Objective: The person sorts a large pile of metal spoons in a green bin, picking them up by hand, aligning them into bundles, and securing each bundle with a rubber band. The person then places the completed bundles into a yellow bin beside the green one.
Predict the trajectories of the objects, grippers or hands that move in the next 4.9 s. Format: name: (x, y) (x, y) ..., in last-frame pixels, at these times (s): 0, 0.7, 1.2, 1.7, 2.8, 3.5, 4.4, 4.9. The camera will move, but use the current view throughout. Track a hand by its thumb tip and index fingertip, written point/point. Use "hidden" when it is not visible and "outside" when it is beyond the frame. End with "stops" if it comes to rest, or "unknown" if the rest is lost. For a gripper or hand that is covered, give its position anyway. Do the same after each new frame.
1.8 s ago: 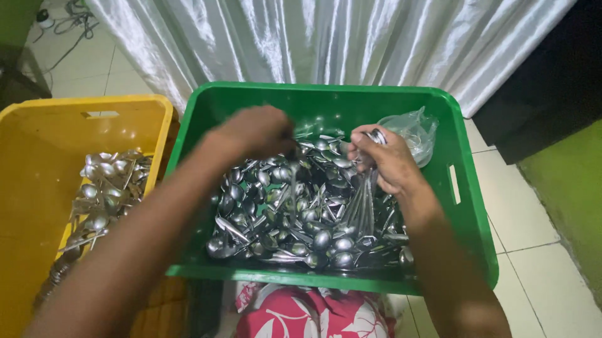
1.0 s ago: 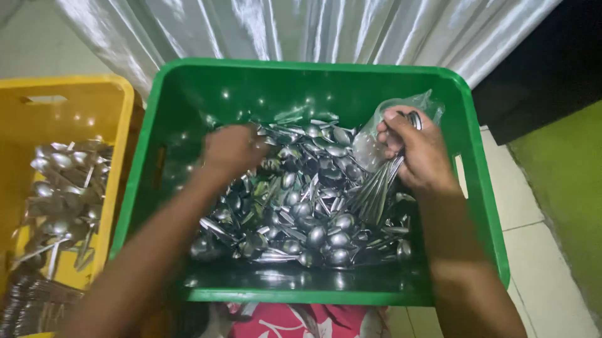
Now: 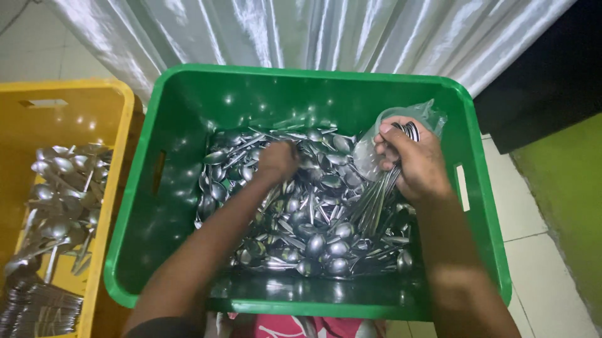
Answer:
bundle of metal spoons: (388, 178) (355, 186) (385, 165) (382, 173) (396, 163) (402, 169) stops
left hand: (297, 158)/(294, 160) (311, 148)/(312, 144) (315, 174)/(300, 176) (255, 139)/(256, 134) (301, 149)/(286, 138) (235, 131)/(233, 135) (304, 160)/(290, 150) (301, 128)/(297, 130)
right hand: (385, 126)/(386, 121) (334, 155)/(340, 140) (413, 124)/(420, 102) (392, 117)/(399, 104) (431, 128)/(430, 101) (427, 109)/(436, 109) (425, 110)/(434, 110) (409, 114)/(415, 107)

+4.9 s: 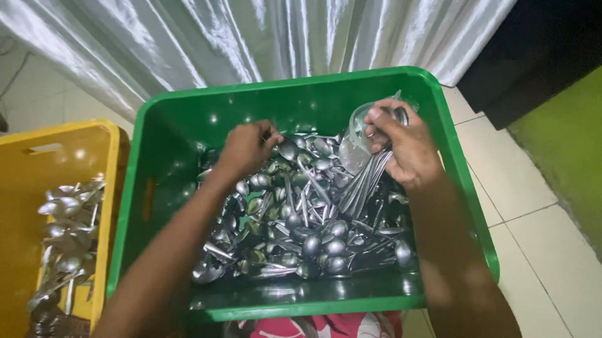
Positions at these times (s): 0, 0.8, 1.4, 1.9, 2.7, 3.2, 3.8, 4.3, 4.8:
bundle of metal spoons: (376, 164) (371, 173) (367, 171) (367, 170) (368, 173) (369, 172) (363, 176) (369, 173) (319, 188)
left hand: (278, 140)/(276, 142) (294, 210)/(286, 213) (58, 150)/(28, 133) (311, 207)/(299, 209) (234, 226)/(232, 207) (249, 229)/(248, 243) (167, 210)/(155, 210) (312, 236)/(306, 238) (267, 153)/(262, 148)
right hand: (374, 111)/(381, 102) (376, 132)/(377, 104) (375, 126)/(372, 105) (371, 128)/(371, 105) (365, 125)/(363, 112) (364, 126)/(363, 111) (358, 131)/(356, 118) (358, 131)/(358, 116) (315, 138)/(316, 135)

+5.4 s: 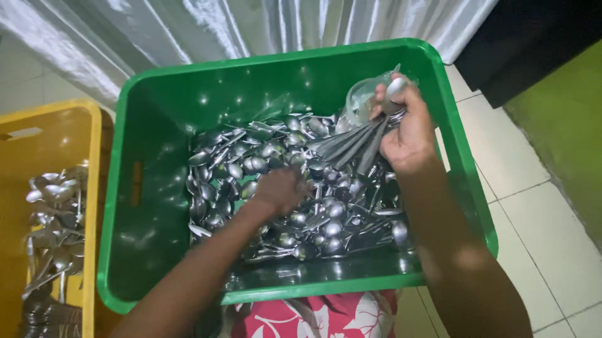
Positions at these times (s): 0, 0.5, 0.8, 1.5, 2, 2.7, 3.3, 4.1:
bundle of metal spoons: (369, 133) (355, 142) (354, 141) (369, 145) (284, 165) (370, 140) (328, 166) (352, 143)
metal spoon: hidden (284, 96) (338, 135) hidden hidden hidden hidden hidden
left hand: (303, 181)/(299, 181) (244, 122)/(251, 145) (305, 149)/(306, 171) (281, 192)/(283, 169) (270, 148)/(282, 133) (246, 171)/(244, 166) (277, 134)/(282, 126) (240, 175)/(237, 184)
right hand: (392, 94)/(395, 76) (359, 88)/(367, 91) (362, 93)/(376, 87) (364, 104)/(371, 81) (269, 180)/(266, 159) (372, 90)/(367, 68) (324, 124)/(321, 123) (357, 91)/(360, 84)

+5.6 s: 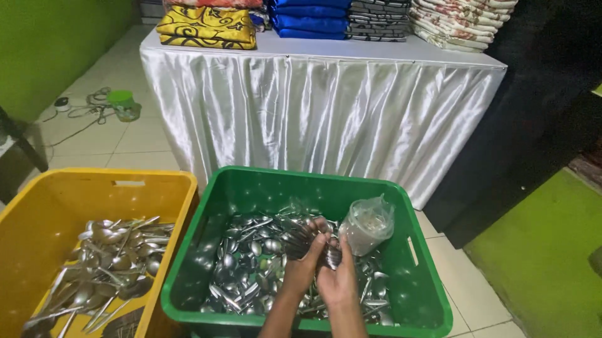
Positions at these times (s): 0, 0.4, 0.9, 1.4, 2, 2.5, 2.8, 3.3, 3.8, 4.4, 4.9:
bundle of metal spoons: (312, 244) (296, 244) (294, 255) (295, 261) (290, 259) (297, 261) (297, 265) (294, 263) (292, 265) (291, 273) (298, 266)
left hand: (321, 240)/(319, 223) (294, 226)/(310, 233) (298, 242)/(305, 250) (300, 247)/(304, 258) (291, 242)/(294, 248) (297, 246)/(303, 245) (298, 247)/(301, 239) (294, 248)/(297, 242) (296, 245)/(296, 245) (297, 243)/(295, 246) (291, 246)/(292, 240)
right hand: (344, 240)/(338, 239) (328, 250)/(324, 252) (303, 265)/(300, 249) (301, 257)/(295, 260) (296, 269)/(285, 270) (302, 270)/(294, 277) (305, 265)/(295, 274) (303, 261)/(293, 274) (298, 265)/(290, 279) (294, 277)/(286, 289) (299, 274)/(294, 282)

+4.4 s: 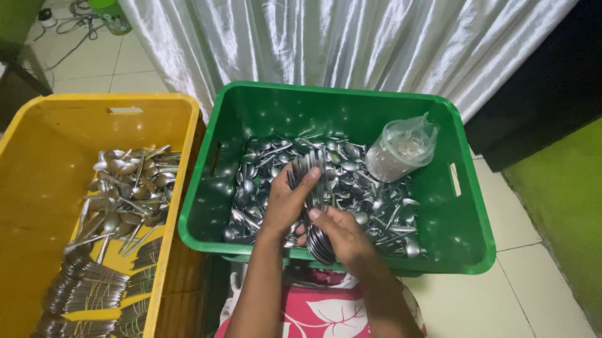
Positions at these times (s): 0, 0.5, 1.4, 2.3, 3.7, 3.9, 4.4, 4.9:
bundle of metal spoons: (313, 207) (320, 198) (323, 199) (324, 198) (328, 199) (329, 199) (327, 201) (321, 202)
left hand: (319, 174)/(317, 176) (312, 177)/(312, 169) (320, 182)/(314, 174) (317, 186)/(316, 174) (307, 175)/(312, 171) (312, 173)/(316, 172) (313, 178)/(313, 176) (320, 178)/(310, 172)
right hand: (317, 211)/(307, 223) (322, 207)/(316, 215) (322, 207)/(320, 215) (327, 199)/(321, 209) (326, 201)/(322, 207) (325, 202)/(321, 208) (327, 202)/(322, 208) (321, 208)/(314, 214)

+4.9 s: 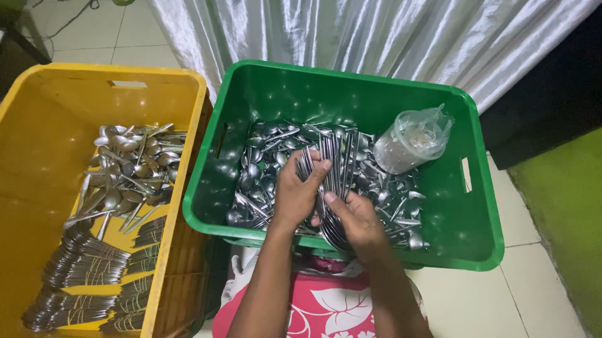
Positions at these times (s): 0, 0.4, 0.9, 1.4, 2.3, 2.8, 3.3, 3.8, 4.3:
bundle of metal spoons: (330, 191) (328, 191) (322, 194) (321, 194) (360, 220) (305, 211) (333, 191) (331, 163) (330, 164)
left hand: (330, 166)/(320, 159) (316, 157)/(322, 160) (317, 159)/(319, 178) (340, 181)/(341, 194) (382, 244)/(384, 248) (322, 212)/(320, 242) (344, 186)/(346, 219) (343, 157)/(349, 189) (338, 157)/(346, 190)
right hand: (330, 197)/(322, 203) (323, 206)/(317, 205) (315, 225)/(314, 220) (311, 231)/(310, 229) (331, 270)/(331, 263) (423, 291)/(396, 260) outside/(596, 332) (430, 136)/(425, 131) (457, 116)/(456, 116)

